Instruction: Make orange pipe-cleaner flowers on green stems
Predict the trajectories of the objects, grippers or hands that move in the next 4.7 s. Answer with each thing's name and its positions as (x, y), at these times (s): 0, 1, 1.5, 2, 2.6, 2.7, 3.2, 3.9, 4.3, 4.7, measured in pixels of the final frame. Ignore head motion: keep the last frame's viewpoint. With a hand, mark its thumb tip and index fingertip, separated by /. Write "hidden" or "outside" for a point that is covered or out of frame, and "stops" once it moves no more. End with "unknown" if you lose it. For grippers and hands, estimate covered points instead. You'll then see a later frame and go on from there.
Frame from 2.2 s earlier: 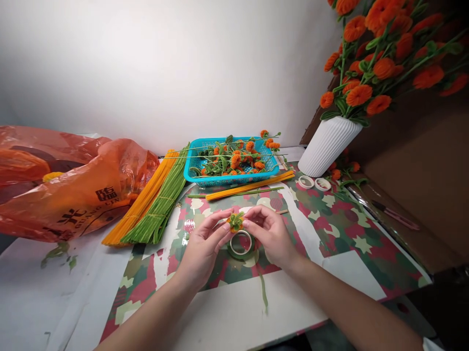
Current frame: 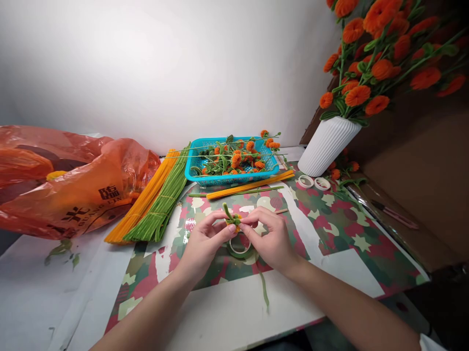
yellow-orange pipe-cleaner flower with green stem: (234, 221) (232, 230) (232, 234) (234, 235) (233, 233) (235, 233) (236, 236) stops
left hand: (236, 225)/(234, 219) (233, 226)/(232, 227) (231, 231)/(232, 231) (237, 228)/(235, 232) (234, 225)/(233, 233) (235, 227)/(234, 233) (238, 229)/(236, 235) (239, 231)/(234, 238) (239, 234)/(235, 240) (240, 230)/(232, 230)
right hand: (242, 224)/(241, 229) (251, 266)/(248, 276) (241, 229)/(244, 240) (242, 228)/(244, 237) (238, 232)/(236, 228) (239, 229)/(239, 232) (242, 233)/(240, 235) (238, 231)/(238, 232) (238, 233)/(239, 236) (238, 230)/(239, 232)

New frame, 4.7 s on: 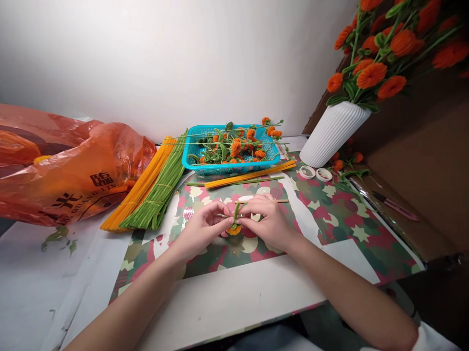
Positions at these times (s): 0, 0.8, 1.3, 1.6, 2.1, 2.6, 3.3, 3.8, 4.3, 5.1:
yellow-orange pipe-cleaner flower with green stem: (234, 227) (235, 228) (233, 229) (233, 239) (233, 223) (232, 231) (229, 225) (230, 225) (230, 226) (231, 221)
left hand: (238, 219)/(230, 219) (240, 221)/(234, 227) (238, 219)/(232, 226) (239, 233)/(232, 236) (241, 224)/(236, 223) (236, 225)/(232, 231) (236, 225)/(237, 225) (234, 224)/(236, 227) (236, 223)/(238, 225) (235, 220)/(235, 221)
right hand: (237, 219)/(237, 221) (236, 221)/(238, 219) (238, 220)/(233, 217) (237, 231)/(236, 232) (242, 220)/(240, 223) (238, 221)/(234, 223) (241, 218)/(240, 222) (240, 219)/(238, 223) (239, 218)/(238, 223) (239, 217)/(242, 223)

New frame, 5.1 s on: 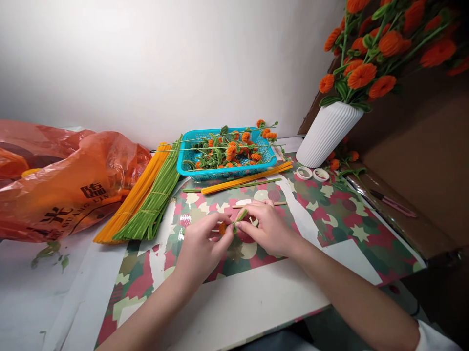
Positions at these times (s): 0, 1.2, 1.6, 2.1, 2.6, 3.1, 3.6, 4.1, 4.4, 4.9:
yellow-orange pipe-cleaner flower with green stem: (229, 227) (235, 239) (235, 238) (228, 257) (230, 244) (232, 249) (227, 251) (228, 250) (224, 238) (225, 256)
left hand: (233, 226)/(233, 227) (236, 233)/(232, 234) (237, 230)/(237, 238) (238, 247)/(240, 257) (235, 226)/(233, 231) (240, 238)/(233, 249) (238, 238)/(238, 248) (236, 234)/(235, 246) (239, 236)/(237, 245) (237, 242)/(240, 259)
right hand: (236, 222)/(240, 228) (237, 228)/(242, 234) (236, 226)/(242, 232) (236, 240)/(238, 247) (237, 230)/(245, 237) (235, 232)/(241, 240) (236, 233)/(240, 239) (236, 235)/(240, 240) (237, 231)/(244, 237) (236, 235)/(225, 223)

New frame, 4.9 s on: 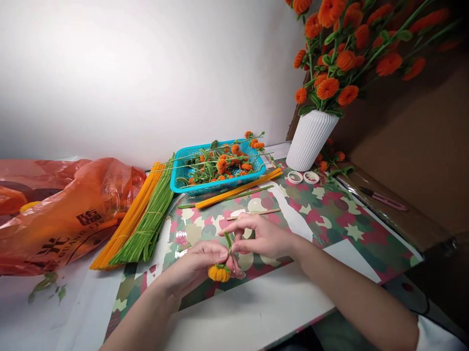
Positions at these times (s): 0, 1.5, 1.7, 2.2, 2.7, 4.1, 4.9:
yellow-orange pipe-cleaner flower with green stem: (220, 270) (228, 244) (226, 269) (229, 255) (223, 268) (218, 263) (212, 279)
left hand: (230, 255)/(234, 272) (232, 242)/(233, 246) (236, 255)/(235, 267) (236, 245)/(235, 242) (233, 250)/(229, 260) (232, 245)/(229, 255) (231, 252)/(232, 271)
right hand: (230, 248)/(219, 236) (234, 234)/(234, 241) (233, 248)/(231, 253) (232, 234)/(232, 241) (233, 242)/(226, 241) (233, 241)/(234, 247) (232, 245)/(230, 249)

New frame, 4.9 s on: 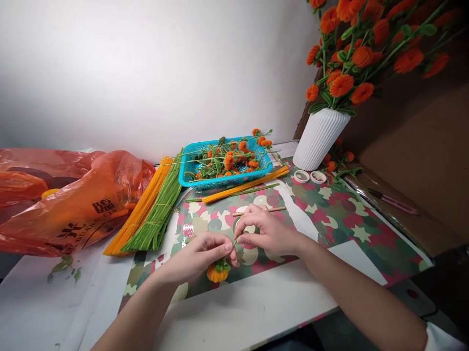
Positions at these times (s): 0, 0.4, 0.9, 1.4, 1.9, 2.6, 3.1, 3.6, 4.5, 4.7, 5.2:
yellow-orange pipe-cleaner flower with green stem: (218, 270) (224, 261) (222, 258) (226, 259) (219, 263) (214, 270) (216, 275) (214, 281) (222, 249) (226, 251) (229, 255)
left hand: (237, 245)/(237, 264) (238, 240)/(235, 254) (228, 223)/(238, 240) (238, 245)/(233, 255) (239, 244)/(235, 256) (236, 241)/(236, 258) (234, 243)/(234, 255) (229, 244)/(227, 254) (223, 217)/(221, 225) (224, 218)/(223, 216) (229, 225)/(228, 220)
right hand: (237, 239)/(236, 242) (238, 235)/(241, 242) (238, 232)/(241, 239) (240, 230)/(245, 237) (236, 236)/(238, 242) (237, 237)/(238, 243) (238, 235)/(242, 244) (236, 237)/(242, 247) (233, 235)/(219, 229) (234, 240)/(221, 233) (233, 243)/(232, 245)

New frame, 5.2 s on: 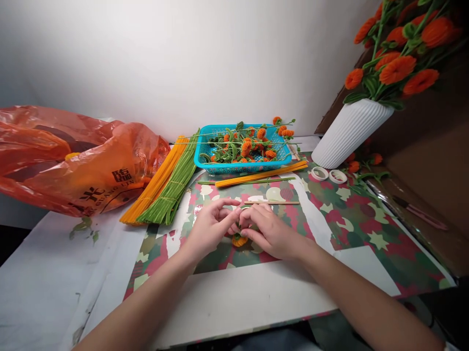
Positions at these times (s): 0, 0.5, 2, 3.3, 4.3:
yellow-orange pipe-cleaner flower with green stem: (240, 240) (244, 241) (238, 217) (238, 204) (245, 206)
left hand: (243, 211)/(241, 206) (241, 241)/(241, 239) (233, 220)/(237, 218) (246, 213)/(240, 225) (244, 219)/(246, 223)
right hand: (244, 229)/(244, 231) (250, 228)/(245, 231) (245, 236)/(248, 224) (241, 222)/(245, 229) (248, 219)/(254, 215)

